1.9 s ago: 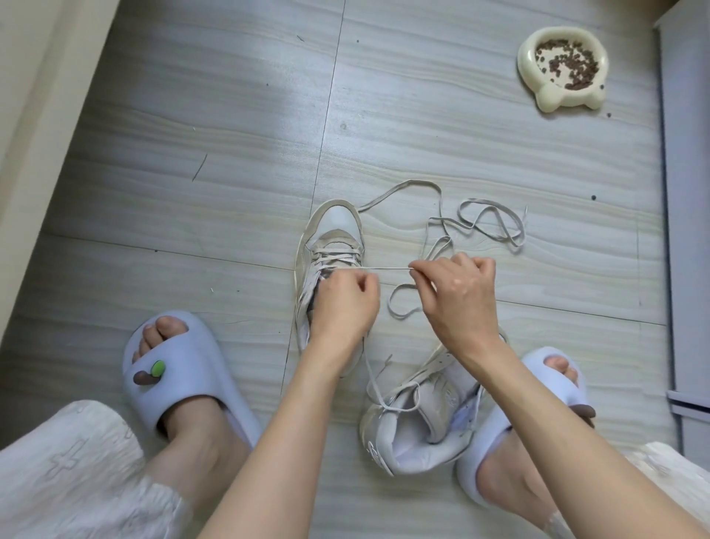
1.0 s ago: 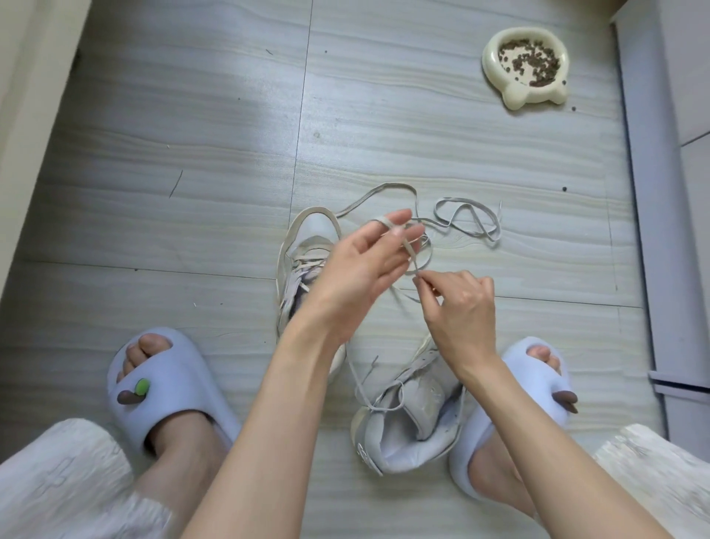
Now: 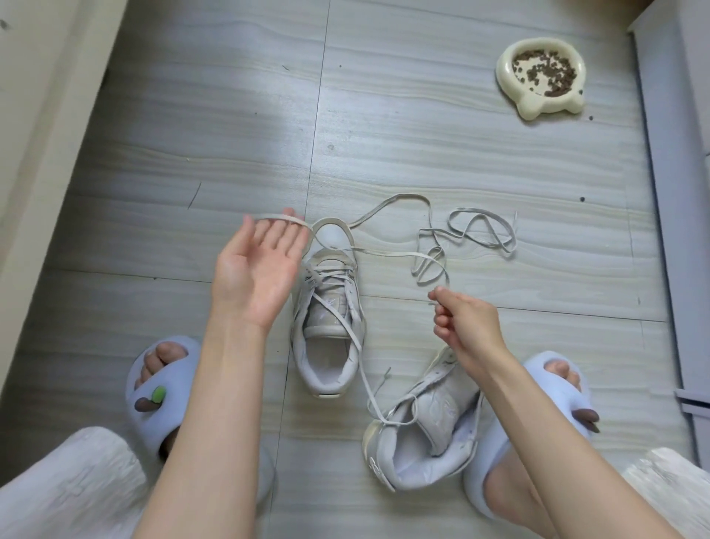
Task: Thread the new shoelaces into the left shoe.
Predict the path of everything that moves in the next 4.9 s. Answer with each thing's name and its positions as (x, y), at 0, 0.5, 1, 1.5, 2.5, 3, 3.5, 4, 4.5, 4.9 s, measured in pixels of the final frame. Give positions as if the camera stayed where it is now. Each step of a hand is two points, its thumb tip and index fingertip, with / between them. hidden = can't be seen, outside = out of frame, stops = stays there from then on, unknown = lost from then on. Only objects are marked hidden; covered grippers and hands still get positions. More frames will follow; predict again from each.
flat white shoelace: (327, 247) (339, 274) (342, 277) (340, 278) (331, 274) (304, 291) (331, 284) (324, 295) (331, 299) (350, 331)
left hand: (261, 214)/(286, 210) (340, 290)/(342, 284) (344, 288)/(342, 281) (340, 289)/(340, 288) (331, 290)/(323, 275) (169, 270)/(171, 269) (333, 292)/(324, 292) (308, 301)/(303, 298) (283, 289)/(288, 308) (287, 320)/(287, 353)
right hand: (432, 290)/(428, 299) (374, 289)/(372, 292) (362, 283)/(360, 289) (352, 291)/(351, 292) (345, 296)/(348, 275) (350, 295)/(353, 290) (351, 298)/(349, 292) (335, 314)/(342, 308) (350, 304)/(361, 324) (426, 302)/(411, 301)

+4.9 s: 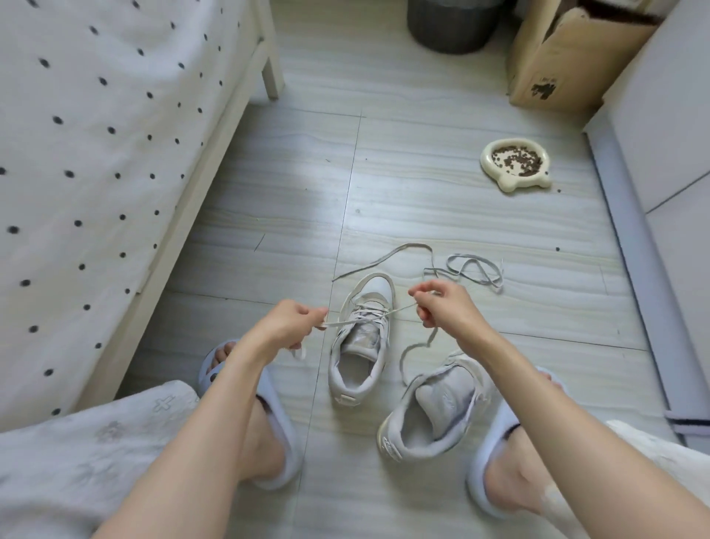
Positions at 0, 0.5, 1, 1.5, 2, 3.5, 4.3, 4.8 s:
flat white shoelace: (368, 316) (386, 339) (405, 295) (409, 331) (383, 295) (374, 309) (369, 312) (369, 312)
left hand: (327, 307)/(325, 330) (366, 273)/(363, 312) (322, 226)/(333, 268) (355, 267)/(343, 252) (276, 304)/(278, 310) (335, 321)/(337, 319) (344, 319)/(345, 315) (343, 320)/(345, 318)
right hand: (420, 297)/(409, 296) (426, 313)/(419, 286) (390, 251)/(383, 275) (368, 244)/(375, 271) (374, 264)/(381, 284) (350, 332)/(352, 330) stops

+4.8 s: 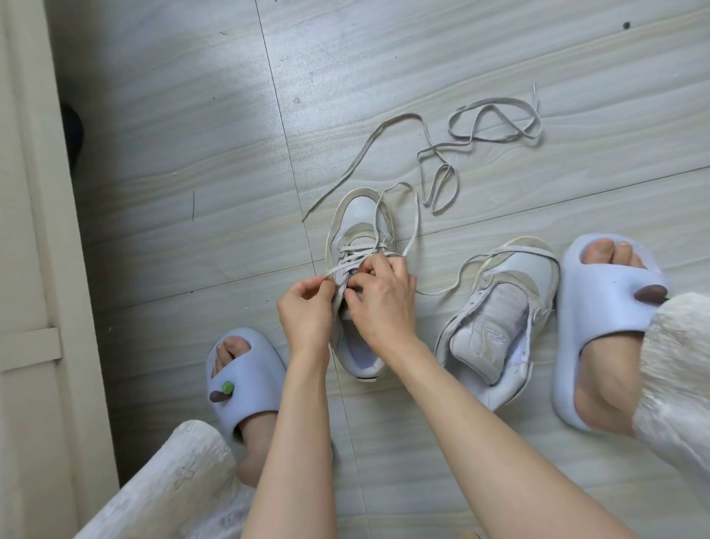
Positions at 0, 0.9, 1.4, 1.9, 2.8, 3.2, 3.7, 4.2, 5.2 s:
white and beige sneaker: (361, 282) (371, 278) (371, 278) (362, 283) (368, 282) (355, 267) (341, 252) (338, 253) (343, 250)
flat white shoelace: (359, 256) (357, 258) (364, 268) (358, 269) (366, 269) (360, 255) (342, 240) (340, 238) (369, 198)
left hand: (329, 279)/(330, 278) (233, 267)/(240, 279) (261, 270)/(277, 300) (304, 268)/(320, 287) (345, 276)/(339, 287) (329, 271)/(325, 271) (317, 258)/(319, 237) (317, 261)/(312, 239) (349, 208)/(365, 194)
right hand: (348, 288)/(349, 290) (400, 224)/(399, 227) (403, 219)/(406, 221) (391, 271)/(400, 281) (394, 282)/(410, 292) (397, 282)/(397, 295) (407, 255)/(417, 276) (388, 230)/(376, 228) (412, 202)/(402, 192)

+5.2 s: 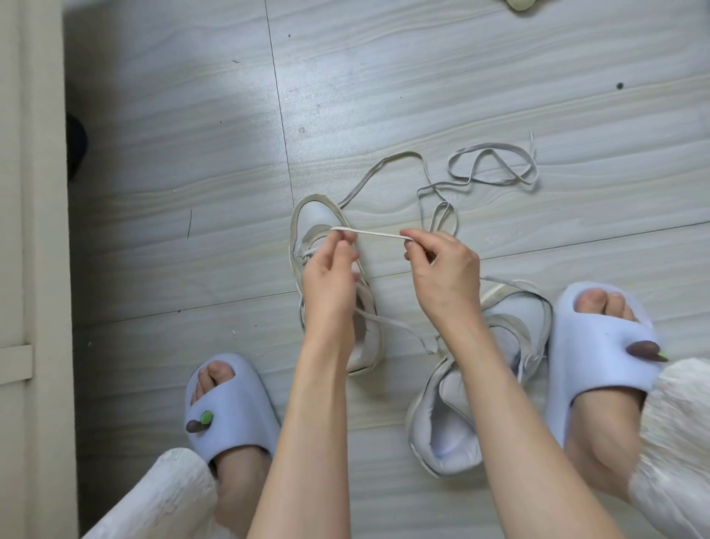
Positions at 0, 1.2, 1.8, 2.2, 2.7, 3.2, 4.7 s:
flat white shoelace: (366, 233) (335, 235) (346, 253) (348, 257) (347, 255) (344, 253) (330, 265)
left hand: (345, 243)/(362, 231) (280, 242)/(239, 230) (335, 272)/(346, 270) (348, 265)/(355, 260) (352, 269)/(361, 274) (330, 274)/(343, 261) (335, 283)/(334, 280)
right hand: (409, 240)/(399, 230) (463, 253)/(445, 253) (393, 230)/(375, 251) (384, 238)/(371, 260) (376, 237)/(370, 252) (360, 262)/(366, 271) (346, 282)/(353, 277)

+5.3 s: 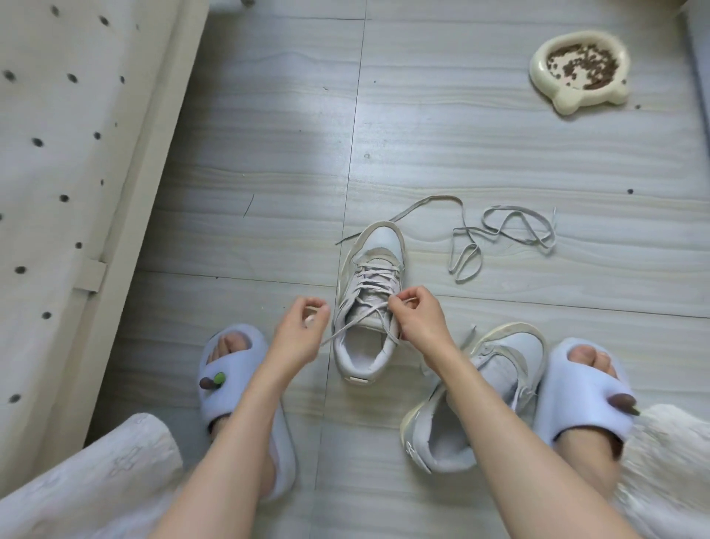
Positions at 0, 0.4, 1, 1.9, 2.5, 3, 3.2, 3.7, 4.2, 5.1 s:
white and beige sneaker: (371, 302) (367, 334) (377, 376) stops
flat white shoelace: (371, 296) (368, 325) (377, 394) (348, 425) (362, 404) (379, 383) (383, 371) (382, 334) (375, 346) (374, 355)
left hand: (326, 306)/(326, 310) (353, 360)/(332, 346) (327, 424)/(321, 448) (310, 441)/(315, 478) (299, 439)/(313, 467) (320, 423)/(322, 424) (300, 408)/(311, 410) (317, 385)/(327, 381) (332, 370)/(328, 369) (350, 376)/(350, 377)
right hand: (388, 296)/(394, 299) (376, 354)/(397, 335) (439, 384)/(439, 380) (372, 383)/(365, 394) (413, 364)/(410, 367) (449, 339)/(449, 340) (460, 332)/(461, 336) (458, 312)/(452, 307) (366, 396)/(351, 405) (365, 391)/(357, 397)

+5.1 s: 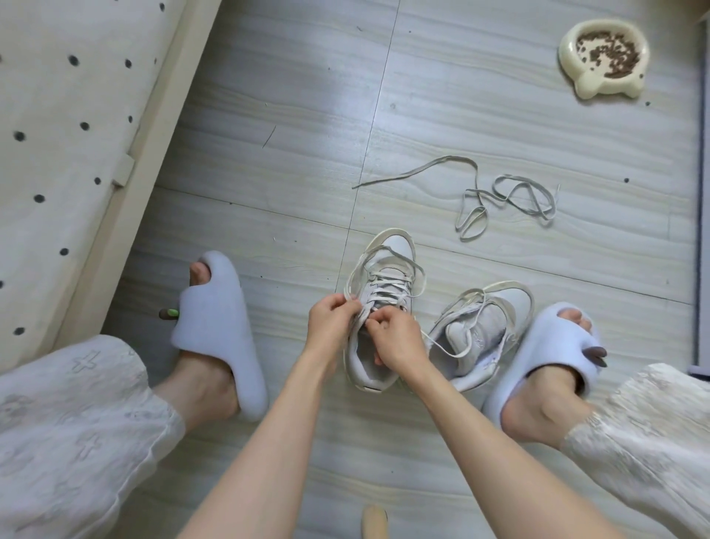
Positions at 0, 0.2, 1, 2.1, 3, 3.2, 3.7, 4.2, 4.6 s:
white and beige sneaker: (382, 309) (382, 310) (397, 336) (388, 327) (371, 293) stops
flat white shoelace: (385, 287) (385, 287) (405, 322) (415, 342) (388, 296) (383, 287) (401, 285) (432, 287) (422, 286)
left hand: (359, 304)/(362, 303) (330, 259)/(333, 267) (367, 330)/(366, 345) (365, 335)/(365, 321) (349, 298)/(348, 290) (353, 311)/(357, 295) (410, 295)/(425, 301) (397, 296)/(411, 286) (379, 302)/(379, 276)
right hand: (370, 320)/(363, 324) (378, 321)/(374, 328) (444, 310)/(436, 319) (474, 316)/(494, 348) (431, 322)/(425, 361) (420, 311)/(420, 298) (429, 297)/(434, 309) (495, 342)/(490, 331) (537, 324)/(517, 318)

